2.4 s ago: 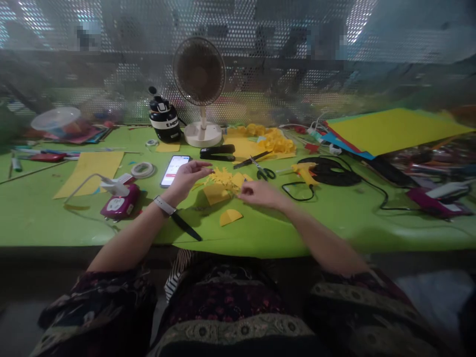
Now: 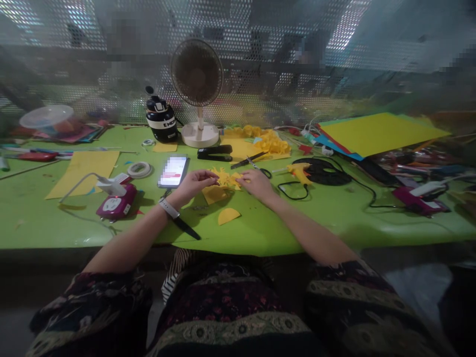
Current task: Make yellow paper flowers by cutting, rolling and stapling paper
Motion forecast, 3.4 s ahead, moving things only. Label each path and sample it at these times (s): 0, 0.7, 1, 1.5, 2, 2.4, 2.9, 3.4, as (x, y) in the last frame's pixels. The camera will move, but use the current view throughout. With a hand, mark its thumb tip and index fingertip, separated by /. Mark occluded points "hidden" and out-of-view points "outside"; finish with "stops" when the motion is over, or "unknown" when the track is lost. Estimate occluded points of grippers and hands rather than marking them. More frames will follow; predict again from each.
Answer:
bunch of yellow paper fringe: (227, 179) (226, 178) (216, 175) stops
small yellow paper piece: (214, 195) (215, 196) (215, 196) (223, 187) stops
left hand: (217, 180)/(217, 179) (220, 178)/(225, 181) (220, 179)/(223, 181) (224, 180)/(226, 185) (228, 192)/(232, 188) (229, 192)/(231, 191) stops
right hand: (237, 179)/(238, 184) (238, 176)/(240, 180) (238, 179)/(242, 185) (227, 192)/(225, 192) (229, 184)/(234, 186) (227, 186)/(233, 186) (226, 186)/(232, 187) (228, 184)/(234, 182)

